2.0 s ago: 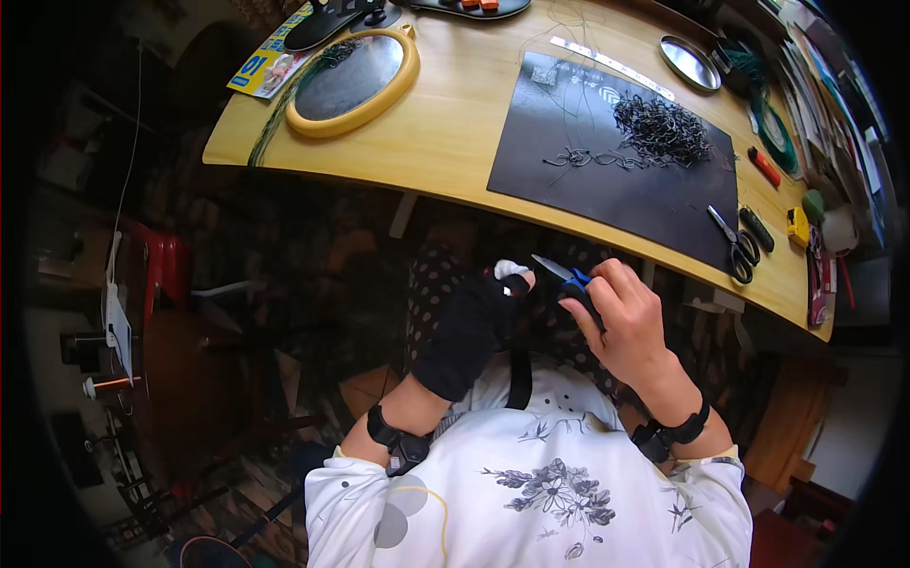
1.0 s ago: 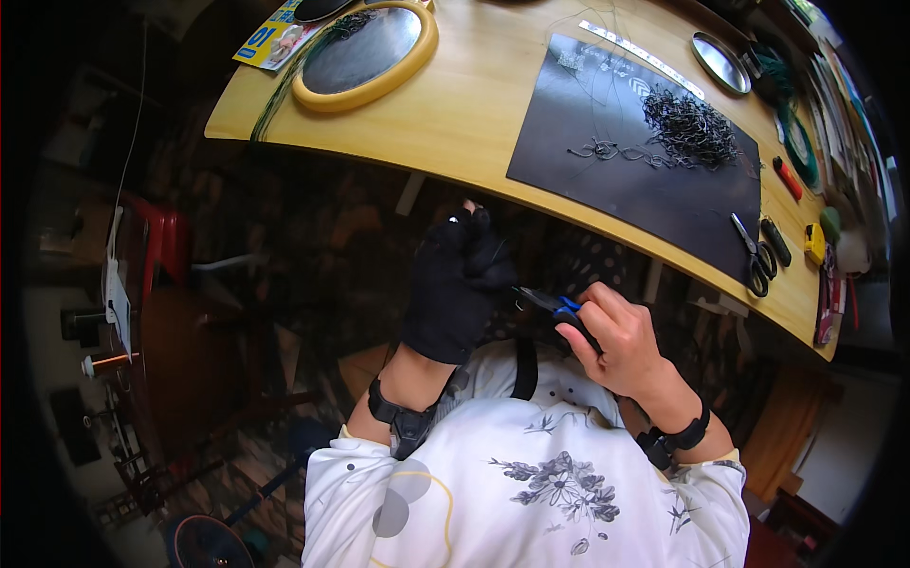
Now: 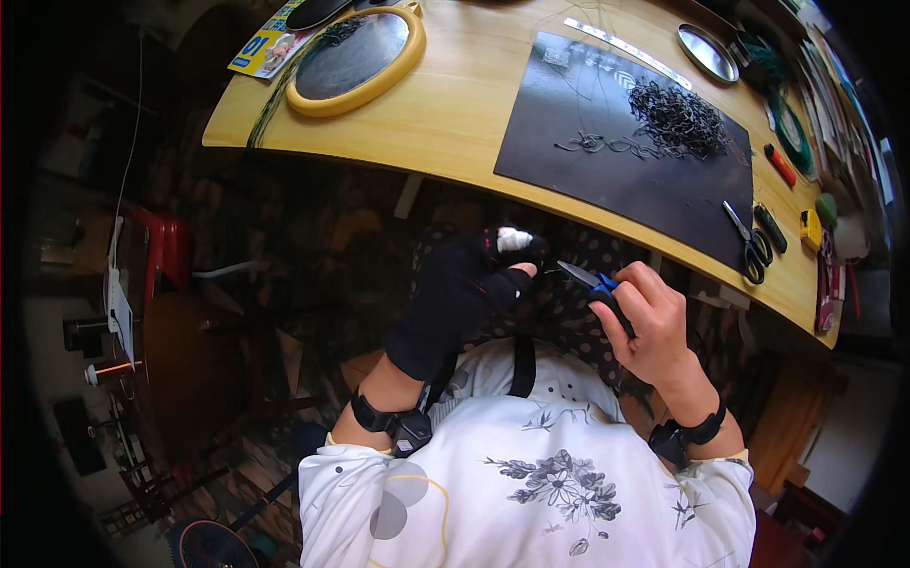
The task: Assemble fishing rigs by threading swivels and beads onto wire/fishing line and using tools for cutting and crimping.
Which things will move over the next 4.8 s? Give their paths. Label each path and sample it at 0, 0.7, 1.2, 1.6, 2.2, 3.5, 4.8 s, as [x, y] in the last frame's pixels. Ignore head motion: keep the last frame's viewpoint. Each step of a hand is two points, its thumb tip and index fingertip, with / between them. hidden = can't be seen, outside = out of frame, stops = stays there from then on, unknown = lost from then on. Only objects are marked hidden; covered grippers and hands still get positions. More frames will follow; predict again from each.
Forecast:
blue-handled pliers: [599, 285] [595, 281] [585, 282] [579, 292] [584, 302] [586, 290] [607, 302]
left hand: [534, 265]/[535, 245] [536, 275]/[532, 271] [530, 273]/[530, 276] [531, 278]/[532, 279] [530, 287]/[534, 276] [535, 279]/[534, 274] [549, 268]/[541, 268]
right hand: [591, 307]/[620, 305] [584, 304]/[609, 304] [586, 296]/[581, 322] [589, 293]/[588, 332] [574, 320]/[593, 320] [602, 280]/[601, 331] [621, 298]/[614, 342]

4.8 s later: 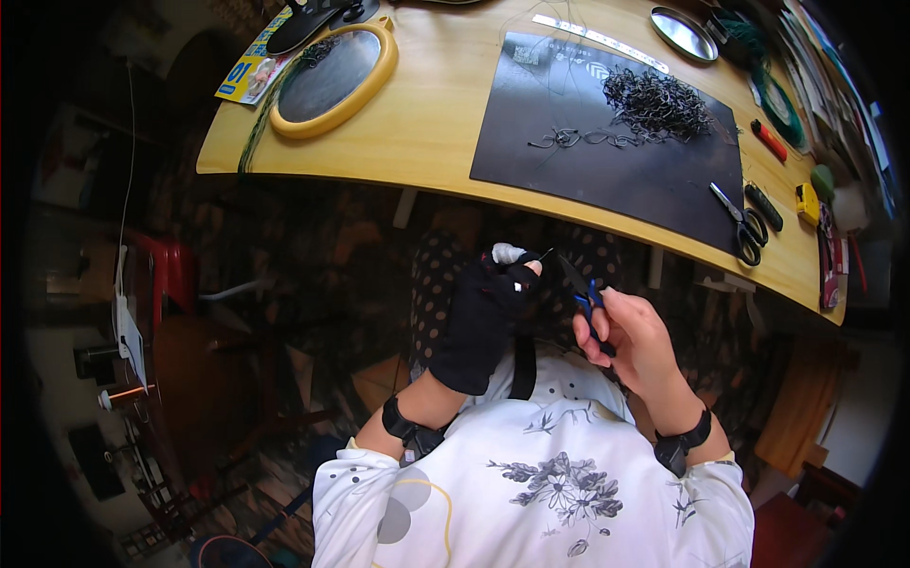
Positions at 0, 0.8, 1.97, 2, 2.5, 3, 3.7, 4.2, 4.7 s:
blue-handled pliers: [587, 297] [799, 235] stops
black-handled scissors: [742, 223] [742, 223] [591, 281] [592, 281] [612, 285] [721, 219] stops
black lighter: [764, 207] [764, 207] [764, 207] [764, 207] [764, 207] [764, 207] [706, 260] [607, 283] [597, 286]
small metal fishing hook: [546, 254] [544, 255] [552, 268] [552, 268] [561, 268] [559, 269] [579, 289] stops
left hand: [538, 266]/[529, 267] [531, 267]/[519, 262] [551, 281]/[546, 270] [551, 282]/[546, 270] [546, 275]/[544, 273] [544, 269]/[539, 273] [559, 284]/[547, 296] [561, 289]/[554, 302] [565, 293]/[560, 305]
right hand: [612, 291]/[608, 336] [768, 245]/[773, 234] [603, 305]/[601, 277] [603, 305]/[601, 278] [616, 304]/[610, 274] [742, 233]/[740, 212] [716, 255]/[694, 253] [601, 253]/[589, 280] [593, 258]/[587, 291]

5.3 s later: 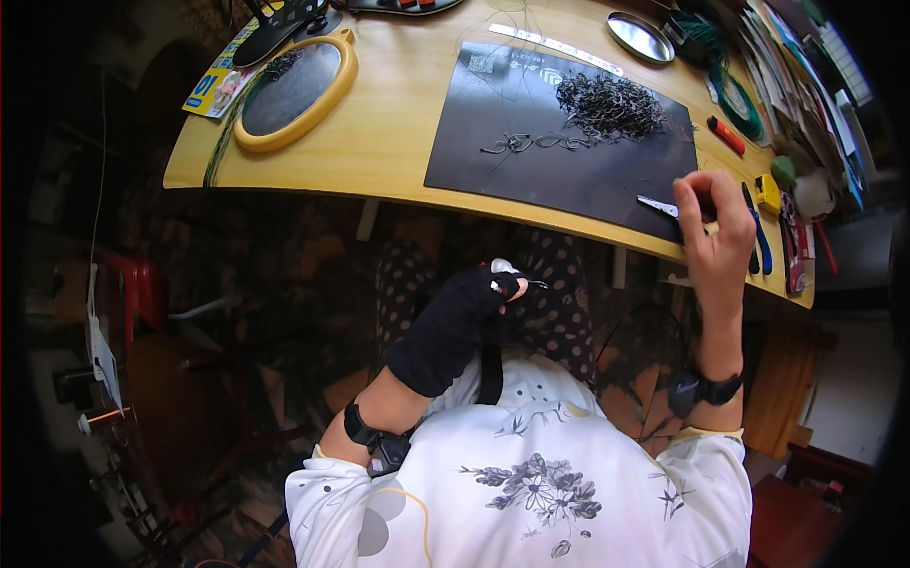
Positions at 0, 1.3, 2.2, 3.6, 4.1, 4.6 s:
black-handled scissors: [671, 212] [671, 212] [671, 212] [676, 215] [656, 248] [537, 268]
left hand: [518, 282]/[512, 291] [364, 247]/[396, 247] [446, 278]/[453, 267] [477, 319]/[491, 314] [477, 322]/[486, 320] [485, 325]/[496, 321]
right hand: [681, 189]/[692, 194] [647, 21]/[655, 14] outside [692, 228]/[688, 208] [663, 271]/[657, 232] [537, 277]/[526, 260]

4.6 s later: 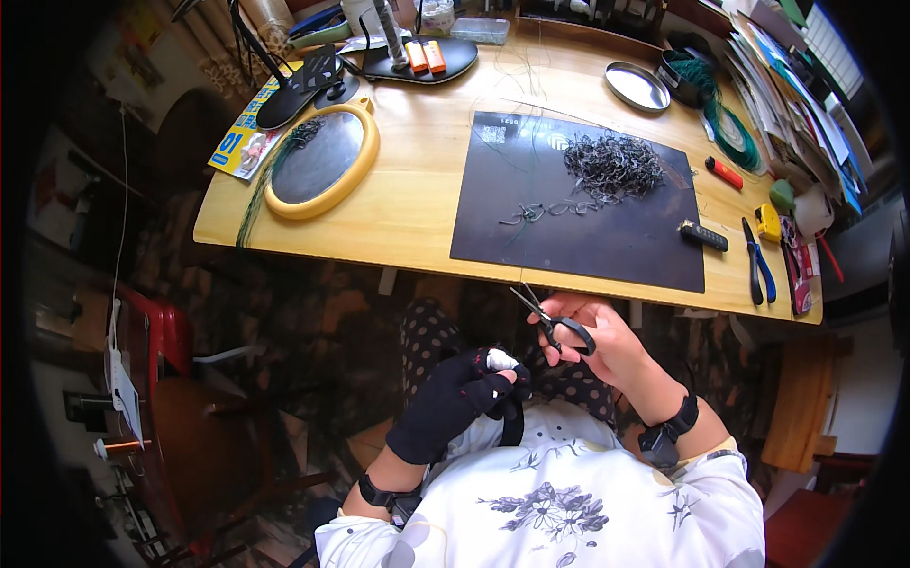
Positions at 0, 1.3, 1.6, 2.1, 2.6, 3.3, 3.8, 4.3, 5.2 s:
black-handled scissors: [555, 324] [678, 250] [685, 254] stops
small metal fishing hook: hidden hidden hidden hidden hidden hidden hidden [521, 220] [470, 239]
thin green fishing line: [518, 305] hidden hidden [509, 348] [560, 253] hidden hidden hidden [538, 331]
left hand: [509, 378]/[519, 373] [489, 352]/[497, 356] [510, 359]/[517, 359] [504, 365]/[513, 367] [265, 308]/[268, 282] [367, 408]/[383, 335] [511, 225]/[522, 192] [510, 221]/[514, 200] [461, 241]/[450, 232]
right hand: [554, 333]/[544, 317] [690, 261]/[690, 247] [564, 353]/[562, 343] [540, 328]/[534, 330] [864, 272]/[861, 272] [677, 518]/[676, 495] [681, 468]/[686, 456] [637, 402]/[644, 390] [559, 335]/[564, 333]

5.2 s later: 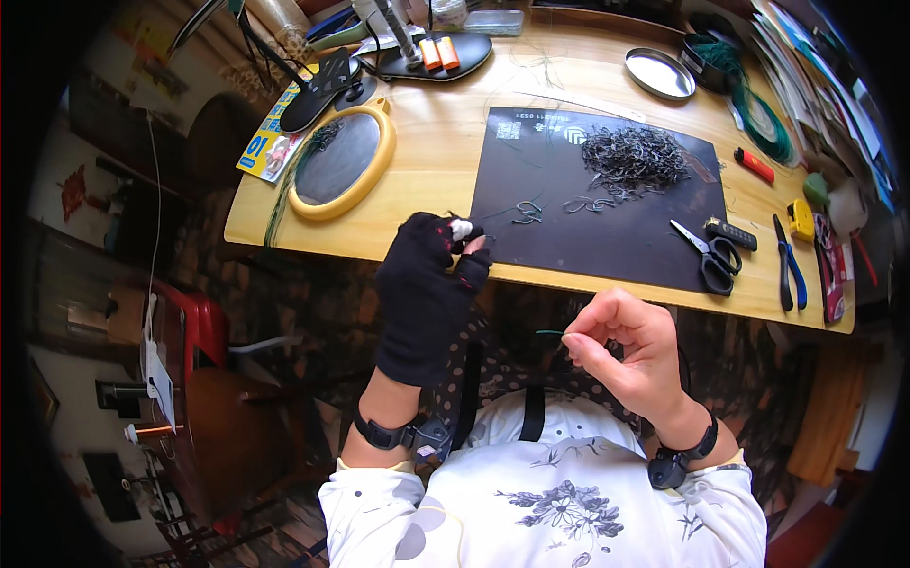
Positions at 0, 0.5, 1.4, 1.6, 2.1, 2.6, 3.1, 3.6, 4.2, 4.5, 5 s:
small metal fishing hook: [485, 239] [518, 308] [525, 316] [529, 322] [531, 330] [529, 335] [546, 328] [521, 339] [523, 346] [519, 343] [517, 340]
thin green fishing line: [549, 334] [524, 320] [528, 325] [530, 326] [524, 325] [527, 327] [485, 318] [552, 303] [532, 294] [522, 290] [522, 300]
left hand: [476, 240]/[464, 232] [494, 318]/[508, 320] [504, 331]/[515, 330] [514, 334]/[522, 333] [523, 334]/[516, 318] [512, 328]/[508, 321] [401, 305]/[414, 300] [513, 340]/[514, 333] [515, 346]/[517, 344] stops
right hand: [570, 338]/[576, 336] [541, 328]/[550, 326] [540, 322]/[544, 320] [537, 319]/[542, 313] [544, 328]/[550, 325] [545, 331]/[551, 328] [558, 321]/[555, 324] [532, 331]/[531, 337] [533, 343]/[535, 352] [528, 339]/[526, 345] [529, 335]/[525, 336]

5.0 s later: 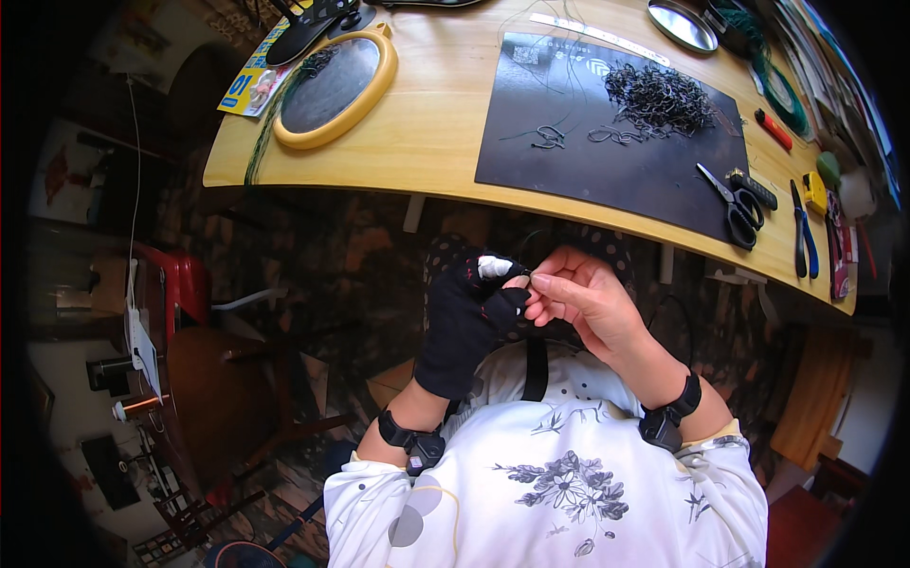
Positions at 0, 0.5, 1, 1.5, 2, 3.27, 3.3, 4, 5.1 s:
small metal fishing hook: [528, 281] [530, 284] [543, 286] [554, 270] [544, 293] [550, 288] [549, 288] [546, 285] [541, 276]
thin green fishing line: [535, 237] [533, 246] [540, 280] [536, 279] [532, 277] [541, 283] [536, 280] [533, 271] hidden
left hand: [527, 285]/[523, 283] [526, 289]/[514, 271] [529, 293]/[534, 266] [530, 310]/[553, 272] [514, 270]/[525, 262] [526, 286]/[533, 267] [523, 285]/[529, 270] [505, 264]/[526, 264] [484, 260]/[521, 238]
right hand: [541, 276]/[536, 278] [542, 276]/[533, 286] [552, 279]/[556, 286] [562, 275]/[569, 268] [554, 286]/[562, 290] [563, 288]/[572, 282] [562, 286]/[572, 281] [560, 281]/[569, 276] [556, 275]/[567, 269]

